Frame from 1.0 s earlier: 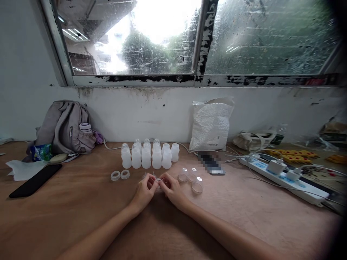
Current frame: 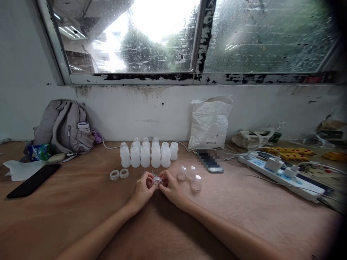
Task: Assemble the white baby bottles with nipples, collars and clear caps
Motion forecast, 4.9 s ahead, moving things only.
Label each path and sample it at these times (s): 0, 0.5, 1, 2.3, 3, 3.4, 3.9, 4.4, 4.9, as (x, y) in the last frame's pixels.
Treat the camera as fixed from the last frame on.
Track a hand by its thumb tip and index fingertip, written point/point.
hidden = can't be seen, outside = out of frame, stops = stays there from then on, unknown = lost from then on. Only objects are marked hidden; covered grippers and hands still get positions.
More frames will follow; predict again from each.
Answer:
white screw collar: (157, 181) (157, 180) (157, 183) (157, 183) (153, 184) (152, 183) (151, 183) (147, 153) (155, 170)
clear silicone nipple: (157, 179) (157, 179) (157, 182) (159, 181) (154, 180) (153, 179) (152, 179) (148, 149) (155, 167)
white baby bottle: (165, 147) (165, 147) (165, 147) (165, 147) (165, 147) (165, 145) (164, 142) (157, 163) (156, 183)
left hand: (155, 183)/(155, 180) (155, 183)/(154, 180) (156, 183)/(155, 182) (155, 183)/(160, 177) (156, 181)/(158, 180) (154, 179)/(156, 179) (153, 179)/(155, 178) (143, 149)/(148, 148) (155, 169)/(159, 167)
right hand: (161, 185)/(159, 180) (160, 182)/(160, 181) (159, 181)/(160, 182) (162, 175)/(164, 178) (165, 139)/(166, 138) (161, 146)/(166, 144) (163, 136)/(168, 133) (164, 159)/(165, 150) (156, 186)/(157, 167)

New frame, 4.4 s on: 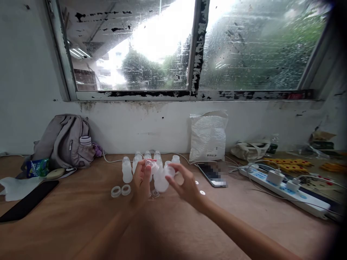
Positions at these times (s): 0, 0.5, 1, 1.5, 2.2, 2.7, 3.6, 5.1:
white screw collar: (152, 169) (159, 186) (160, 190) (161, 191) (164, 191) (168, 188) (175, 184) (181, 189)
clear silicone nipple: (153, 165) (159, 182) (160, 187) (160, 188) (164, 186) (169, 184) (177, 181) (183, 182)
white baby bottle: (162, 179) (161, 201) (161, 202) (161, 203) (165, 204) (168, 201) (166, 197) (177, 213)
left hand: (148, 165)/(153, 164) (160, 185)/(163, 182) (160, 193)/(163, 186) (163, 192)/(164, 187) (166, 194)/(163, 181) (176, 211)/(174, 195) (170, 197)/(171, 192) (181, 208)/(185, 205)
right hand: (168, 175)/(169, 165) (161, 204)/(161, 183) (159, 209)/(158, 199) (159, 211)/(157, 199) (169, 190)/(166, 185) (170, 186)/(168, 185) (176, 178)/(177, 182) (177, 189)/(168, 185)

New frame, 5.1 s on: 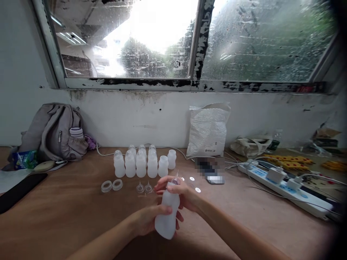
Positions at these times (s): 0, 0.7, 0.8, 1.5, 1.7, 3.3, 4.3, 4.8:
white screw collar: (173, 188) (163, 184) (158, 180) (169, 181) (171, 183) (179, 195) (162, 143) (161, 151)
clear silicone nipple: (176, 180) (164, 180) (158, 176) (171, 176) (173, 177) (186, 195) hidden hidden
white baby bottle: (168, 214) (162, 198) (158, 196) (164, 198) (164, 199) (158, 199) (160, 150) (160, 156)
clear bottle cap: (181, 181) (181, 181) (181, 181) (179, 165) (177, 172) (183, 191) (162, 139) (160, 147)
left hand: (173, 208)/(178, 205) (171, 201)/(166, 190) (168, 196)/(162, 188) (167, 197)/(163, 188) (167, 197)/(165, 190) (151, 180)/(152, 193) (141, 209)/(148, 208) (136, 203)/(142, 202)
right hand: (169, 188)/(160, 183) (171, 169)/(164, 168) (173, 171)/(169, 168) (184, 160)/(181, 158) (180, 164)/(178, 166) (187, 175)/(184, 192) (161, 140)/(161, 135) (159, 149)/(160, 145)

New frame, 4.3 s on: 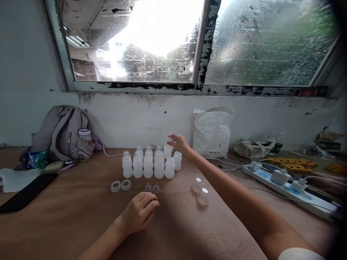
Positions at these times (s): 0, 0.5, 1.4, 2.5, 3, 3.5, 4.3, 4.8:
white screw collar: (169, 145) (167, 153) stops
clear bottle cap: (170, 141) (167, 148) stops
white screw collar: (126, 185) (126, 185) (126, 185) (156, 191) (165, 202) (164, 201) (168, 193) (168, 194)
clear silicone nipple: (156, 188) (156, 188) (156, 188) (164, 203) (167, 204) (165, 203) (169, 192) (169, 194)
left hand: (153, 208)/(159, 207) (147, 202)/(152, 202) (139, 192)/(143, 190) (152, 198)/(158, 199) (160, 206)/(163, 214) (163, 200)/(162, 199) (164, 185)/(163, 184) (168, 196)/(166, 192)
right hand: (168, 142)/(168, 137) (166, 151)/(166, 147) (161, 183)/(157, 181) (169, 203)/(164, 196) (176, 204)/(166, 196) (168, 208)/(163, 196) (172, 191)/(170, 192) (171, 196)/(168, 191)

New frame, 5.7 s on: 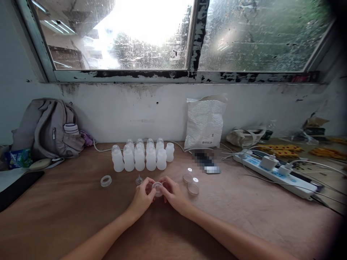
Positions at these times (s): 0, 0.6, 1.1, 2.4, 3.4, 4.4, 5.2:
clear silicone nipple: (157, 189) (158, 190) (160, 193) (158, 186) (156, 193) (159, 187) (167, 187)
left hand: (157, 188)/(157, 188) (159, 185)/(157, 189) (160, 187)/(158, 191) (158, 190)/(156, 187) (155, 191)/(154, 189) (157, 187)/(156, 184) (163, 162)/(162, 156)
right hand: (160, 186)/(159, 188) (159, 186)/(159, 189) (159, 188)/(161, 191) (162, 193)/(159, 188) (161, 197)/(157, 192) (161, 182)/(162, 187) (167, 177)/(173, 187)

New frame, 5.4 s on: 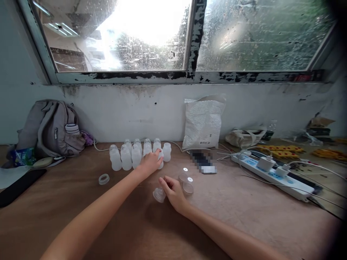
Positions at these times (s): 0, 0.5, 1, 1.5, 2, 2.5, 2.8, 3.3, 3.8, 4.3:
white screw collar: (158, 195) (162, 194) (163, 193) (162, 180) (161, 174) (155, 178) (154, 178) (154, 179) stops
clear silicone nipple: (161, 191) (163, 189) (165, 189) (166, 179) (164, 175) (160, 177) (159, 178) (159, 179) stops
white baby bottle: (159, 160) (158, 169) (151, 180) (150, 179) (143, 180) (141, 182) stops
left hand: (162, 157)/(160, 152) (158, 159)/(156, 160) (152, 176)/(150, 168) (155, 186)/(150, 175) (144, 188)/(140, 176) (142, 187)/(140, 177) (141, 187)/(140, 177) (141, 187)/(140, 177) (142, 189)/(141, 179) (142, 188)/(141, 181)
right hand: (160, 179)/(168, 189) (163, 177)/(169, 187) (164, 176)/(170, 187) (169, 170)/(171, 181) (168, 170)/(169, 178) (163, 175)/(164, 175) (162, 176)/(163, 176) (162, 174)/(163, 179) (162, 175)/(168, 187) (161, 176)/(161, 179)

